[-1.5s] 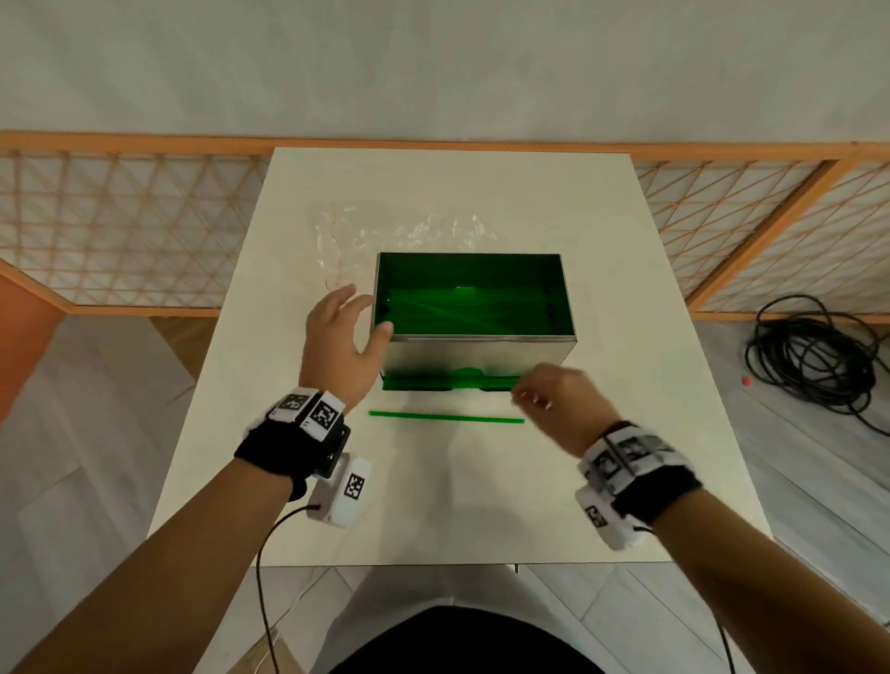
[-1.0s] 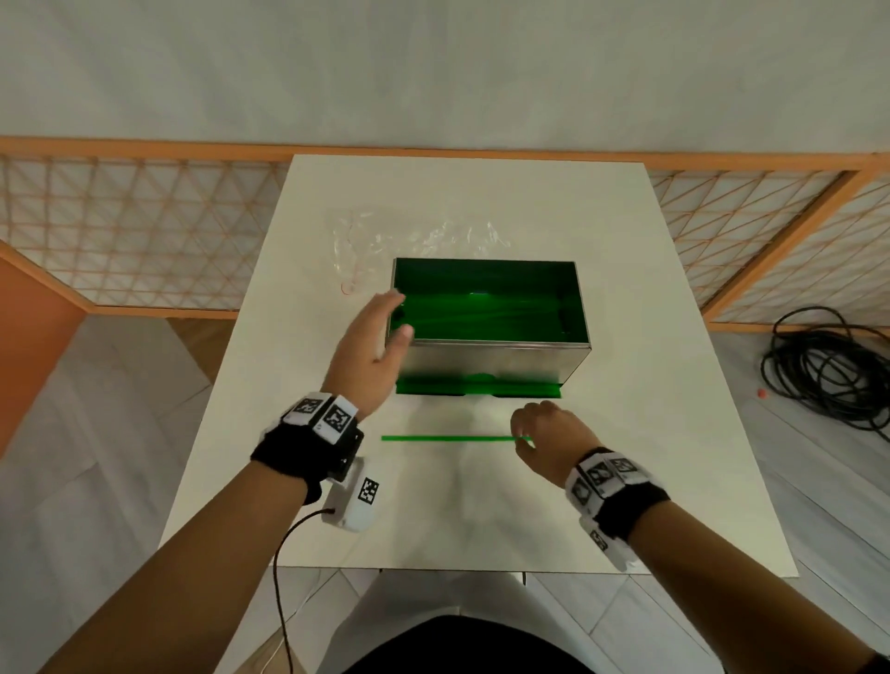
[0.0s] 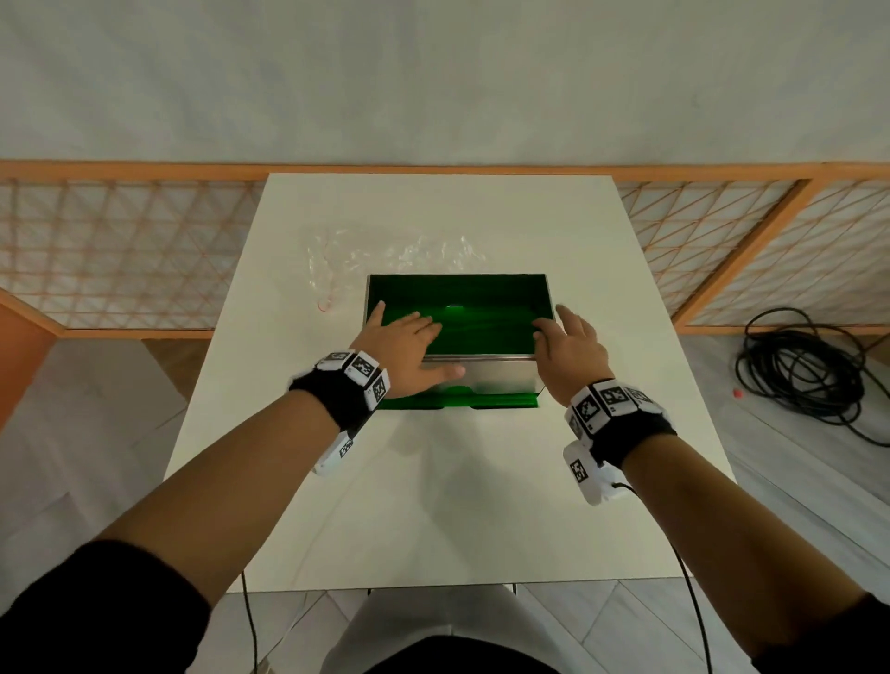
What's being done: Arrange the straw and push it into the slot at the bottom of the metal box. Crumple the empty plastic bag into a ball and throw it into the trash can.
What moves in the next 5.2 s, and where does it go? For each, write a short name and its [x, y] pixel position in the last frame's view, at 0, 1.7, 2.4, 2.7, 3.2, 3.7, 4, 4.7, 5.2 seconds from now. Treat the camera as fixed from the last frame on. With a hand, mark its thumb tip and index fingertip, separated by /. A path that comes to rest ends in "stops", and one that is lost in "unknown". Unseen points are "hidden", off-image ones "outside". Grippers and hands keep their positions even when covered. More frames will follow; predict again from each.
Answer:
clear plastic bag: [392, 257] [392, 257] [392, 257] [392, 257] [414, 245] [416, 302] [399, 247] [397, 246] [392, 264]
left hand: [460, 365]/[438, 321] [381, 295]/[375, 298] [346, 268]/[329, 285] [338, 258]/[336, 272] [331, 232]/[334, 202] [445, 308]/[413, 281] [338, 233]/[329, 230] [422, 278]/[408, 251] [391, 288]/[412, 288]
right hand: [539, 334]/[537, 323] [467, 327]/[486, 357] [555, 341]/[546, 304] [554, 340]/[547, 303] [445, 299]/[520, 218] [444, 303]/[431, 232] [508, 295]/[524, 245] [556, 345]/[550, 331] [549, 181]/[541, 175]

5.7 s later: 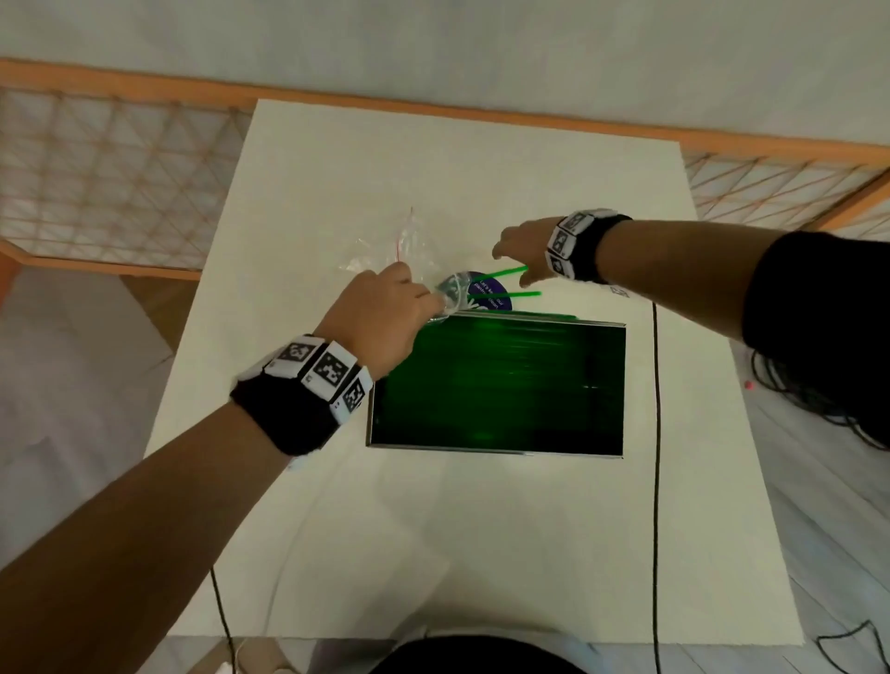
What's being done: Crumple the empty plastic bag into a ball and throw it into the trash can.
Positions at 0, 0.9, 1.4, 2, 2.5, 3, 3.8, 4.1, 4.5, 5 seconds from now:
clear plastic bag: [406, 267] [402, 270] [400, 269] [398, 271] [401, 266] [392, 235] [347, 259] [346, 265] [346, 255] [338, 233]
bunch of green straws: [498, 295] [498, 301] [499, 300] [498, 305] [495, 279] [536, 224] [473, 387] hidden hidden hidden
left hand: [405, 315]/[438, 301] [399, 334]/[433, 316] [391, 343]/[431, 323] [394, 350]/[431, 324] [399, 328]/[432, 312] [428, 267]/[420, 275] [374, 288]/[380, 276] [373, 294]/[381, 288] [374, 286]/[382, 278] [365, 258]/[368, 242]
right hand: [516, 283]/[496, 249] [549, 286]/[548, 289] [514, 317]/[504, 312] [506, 322]/[495, 318] [536, 284]/[540, 297] [551, 270]/[534, 271] [523, 376]/[490, 338] [528, 356]/[500, 352] [515, 375]/[516, 341] [513, 361]/[503, 332]

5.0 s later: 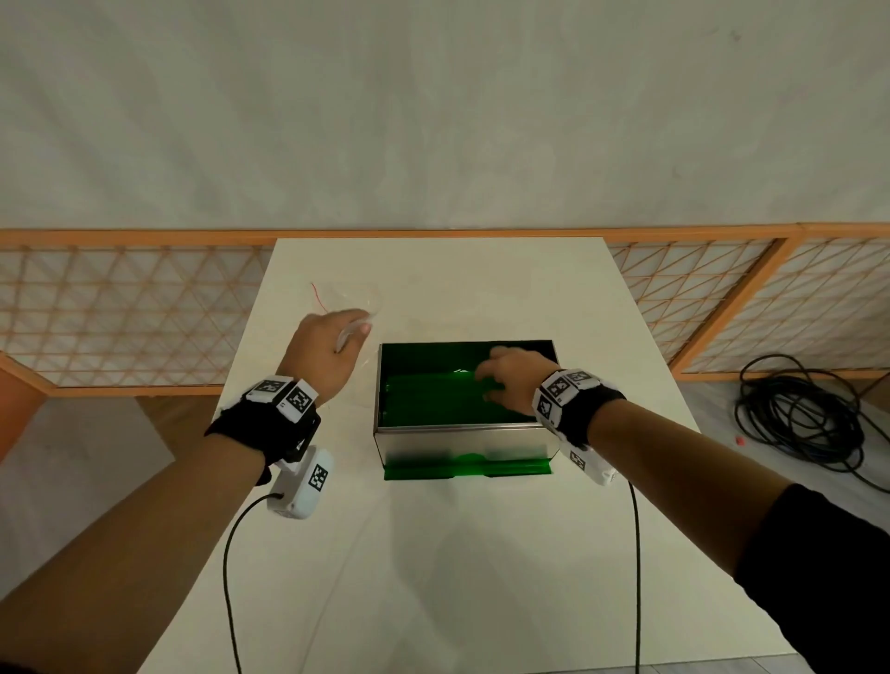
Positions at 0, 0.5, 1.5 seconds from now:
clear plastic bag: [346, 308] [459, 342] [492, 348]
left hand: [366, 322]/[367, 314] [459, 283]/[470, 276] [486, 375]/[472, 307]
right hand: [486, 396]/[477, 378] [433, 356]/[439, 294] [496, 357]/[486, 322]

